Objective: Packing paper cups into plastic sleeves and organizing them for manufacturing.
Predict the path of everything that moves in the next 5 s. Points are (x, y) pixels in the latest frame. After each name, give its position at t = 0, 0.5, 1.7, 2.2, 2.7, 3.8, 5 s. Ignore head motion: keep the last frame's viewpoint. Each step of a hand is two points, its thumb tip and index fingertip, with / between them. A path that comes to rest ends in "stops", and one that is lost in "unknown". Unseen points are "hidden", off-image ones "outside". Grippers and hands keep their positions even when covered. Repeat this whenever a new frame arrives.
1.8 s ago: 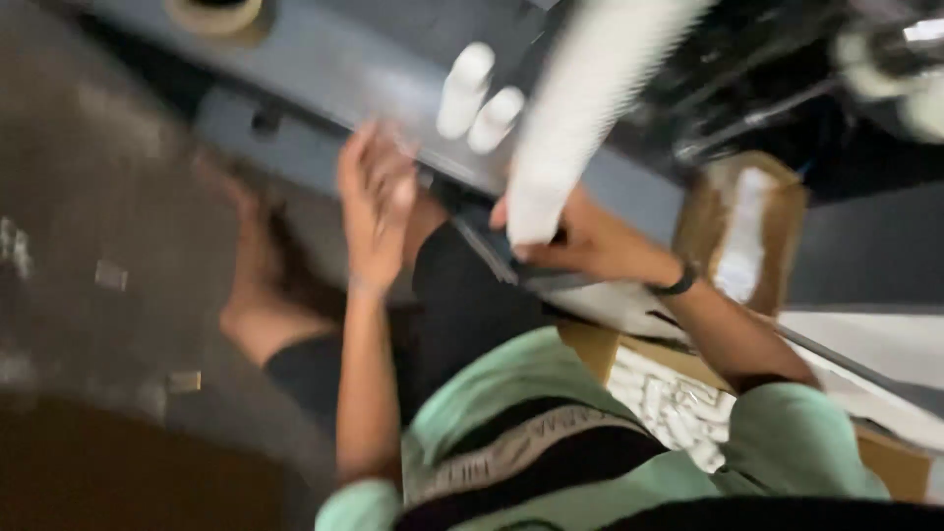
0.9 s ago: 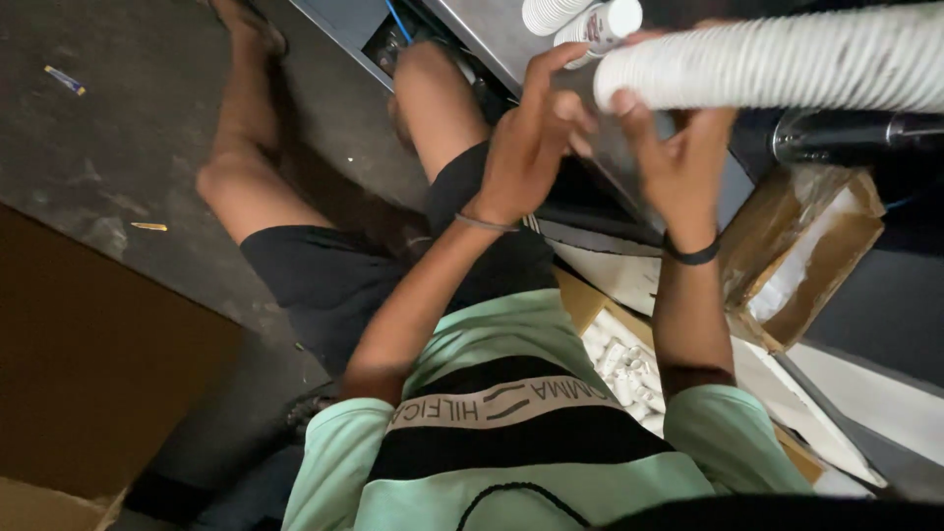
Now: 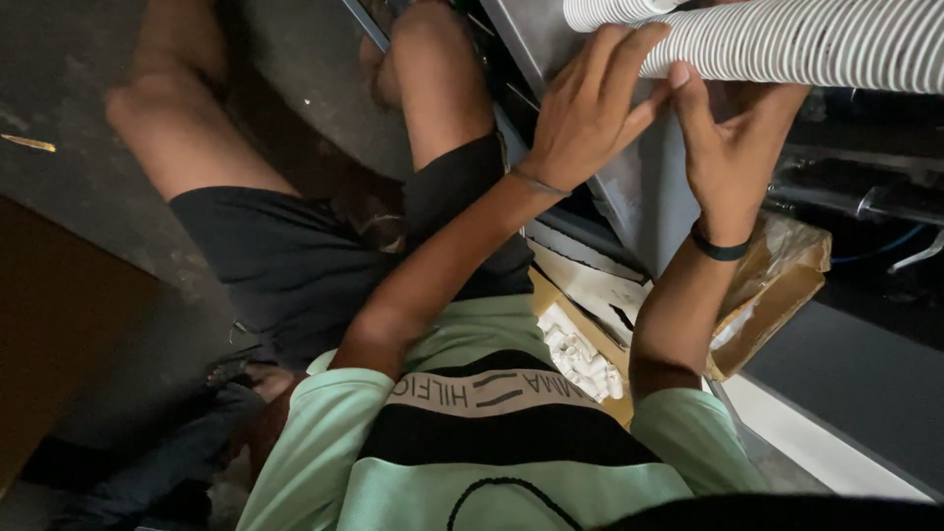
long stack of white paper cups: (804, 41) (813, 101) hidden hidden hidden hidden hidden
white printed paper cup: hidden hidden hidden hidden hidden (846, 161) (775, 129)
left hand: (667, 88)/(660, 25) (674, 138)/(658, 64) (645, 128)/(645, 86) (661, 134)/(663, 99) (655, 137)/(658, 102) (642, 136)/(640, 105) (623, 154)/(624, 141)
right hand: (683, 85)/(787, 27) (734, 123)/(846, 68) (732, 185)/(853, 159) outside outside (821, 157)/(921, 152) (857, 315)/(862, 312)

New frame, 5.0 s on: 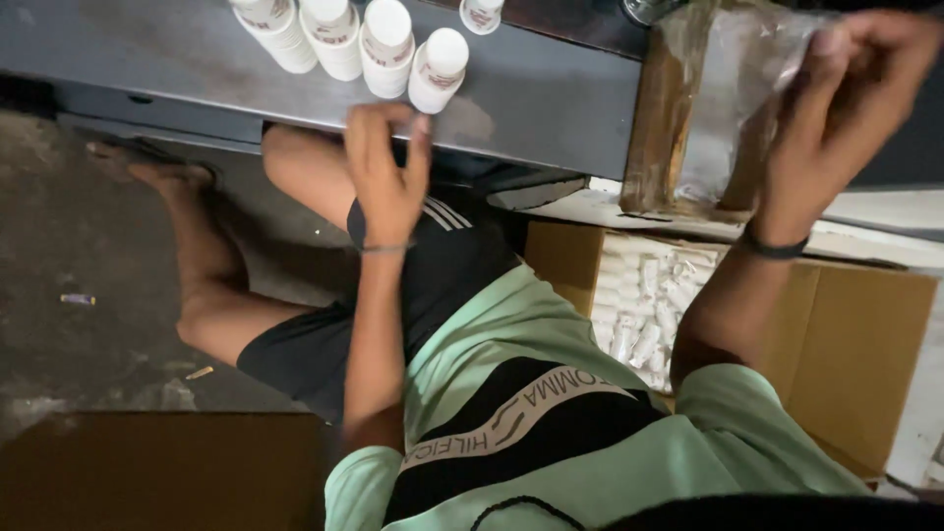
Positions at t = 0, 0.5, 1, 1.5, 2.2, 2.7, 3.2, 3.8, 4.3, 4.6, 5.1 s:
short stack of paper cups: (438, 69) (438, 69) (438, 69) (438, 69) (438, 69) (438, 69) (438, 69) (442, 93) (488, 210) (435, 243) (395, 240)
white printed paper cup: (481, 13) (481, 13) outside (457, 54) hidden hidden hidden hidden hidden hidden hidden
clear plastic sleeve: (752, 89) (373, 217) (395, 201) (323, 221) (359, 237) (353, 239) (323, 247) (444, 87) (488, 210) (434, 231) (399, 238)
left hand: (421, 123)/(405, 116) (319, 208)/(329, 209) (311, 234)/(330, 237) (309, 234)/(324, 243) (342, 261)/(328, 230) (358, 269)/(344, 281) (351, 250)/(338, 247) (449, 137)/(455, 96) (433, 232)/(410, 222) (416, 236)/(427, 211) (348, 217)/(352, 218)
right hand: (810, 62)/(817, 53) (487, 263)/(457, 263) outside (443, 107)/(460, 74) (366, 246)/(367, 224) (357, 297)/(365, 253) (402, 260)/(410, 269) (491, 61)/(477, 45) (418, 325)/(422, 303) (418, 202)/(425, 190) (712, 48)/(708, 40)

